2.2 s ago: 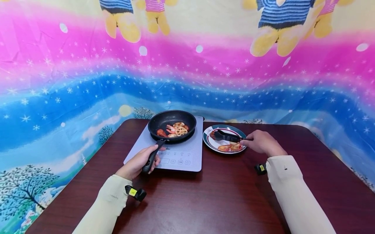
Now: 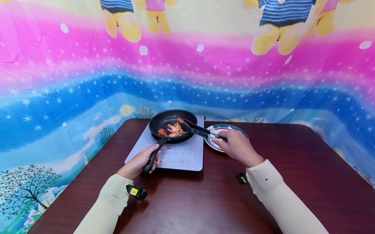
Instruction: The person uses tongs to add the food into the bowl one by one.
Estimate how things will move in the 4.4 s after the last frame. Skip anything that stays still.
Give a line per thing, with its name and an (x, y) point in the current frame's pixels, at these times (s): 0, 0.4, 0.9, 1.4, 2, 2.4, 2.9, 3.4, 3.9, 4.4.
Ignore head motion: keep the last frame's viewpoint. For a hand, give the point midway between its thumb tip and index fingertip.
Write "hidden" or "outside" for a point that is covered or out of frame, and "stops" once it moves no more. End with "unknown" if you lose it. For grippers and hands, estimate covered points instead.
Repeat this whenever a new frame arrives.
black tongs: (200, 131) (195, 135) (195, 136) (199, 135) (207, 133) (222, 131) (231, 128) (234, 126) (239, 131) (248, 143)
reddish-brown chicken piece: (181, 121) (174, 124) (174, 134) stops
right hand: (215, 141) (208, 145) (207, 148) (211, 149) (222, 146) (235, 138) (247, 137) (252, 137) (257, 140) (263, 150)

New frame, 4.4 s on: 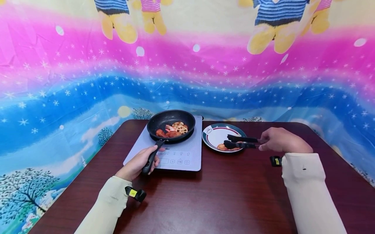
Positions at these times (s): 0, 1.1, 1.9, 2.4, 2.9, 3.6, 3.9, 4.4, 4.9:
black tongs: (245, 142) (235, 134) (235, 143) (235, 142) (234, 138) (214, 127) (202, 124) (195, 123) (203, 120)
orange shrimp: (222, 147) (222, 147) (215, 144) (215, 142) (214, 137) (192, 120) (180, 119) (178, 120) (183, 123)
right hand: (260, 149) (251, 142) (249, 149) (249, 146) (248, 142) (226, 131) (212, 129) (205, 129) (210, 127)

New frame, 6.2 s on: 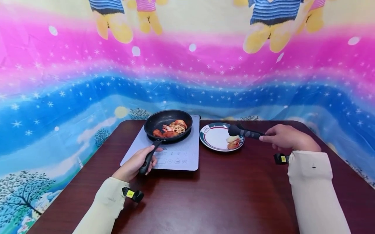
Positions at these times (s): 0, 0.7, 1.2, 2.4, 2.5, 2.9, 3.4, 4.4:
black tongs: (248, 134) (245, 137) (235, 137) (232, 140) (232, 140) (232, 141) (231, 143) (212, 129)
pale fish piece: (233, 138) (233, 138) (233, 138) (216, 142) (216, 142) (216, 142) (215, 143) (202, 132)
right hand: (263, 142) (258, 145) (248, 144) (245, 144) (245, 144) (245, 146) (245, 147) (225, 134)

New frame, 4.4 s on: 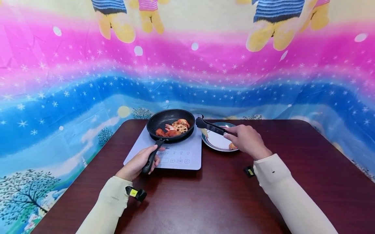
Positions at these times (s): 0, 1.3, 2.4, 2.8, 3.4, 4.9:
black tongs: (215, 128) (215, 124) (204, 128) (223, 124) (247, 137) (237, 143)
pale fish piece: (204, 132) (206, 122) (185, 128) stops
orange shrimp: (233, 146) (233, 146) (233, 146) (233, 146) (233, 146) (219, 144)
right hand: (228, 133) (226, 128) (217, 134) (237, 129) (265, 146) (255, 148)

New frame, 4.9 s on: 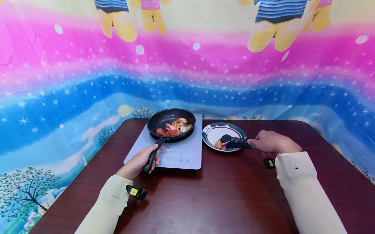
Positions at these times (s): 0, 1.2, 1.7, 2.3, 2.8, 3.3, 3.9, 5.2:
black tongs: (238, 143) (228, 146) (228, 143) (227, 133) (213, 128) (183, 128) (175, 129) (252, 143)
orange shrimp: (220, 144) (214, 138) (214, 137) (212, 125) (198, 117) (169, 121) (161, 130) (164, 127)
right hand: (255, 149) (243, 157) (242, 152) (241, 148) (228, 145) (198, 140) (188, 136) (267, 155)

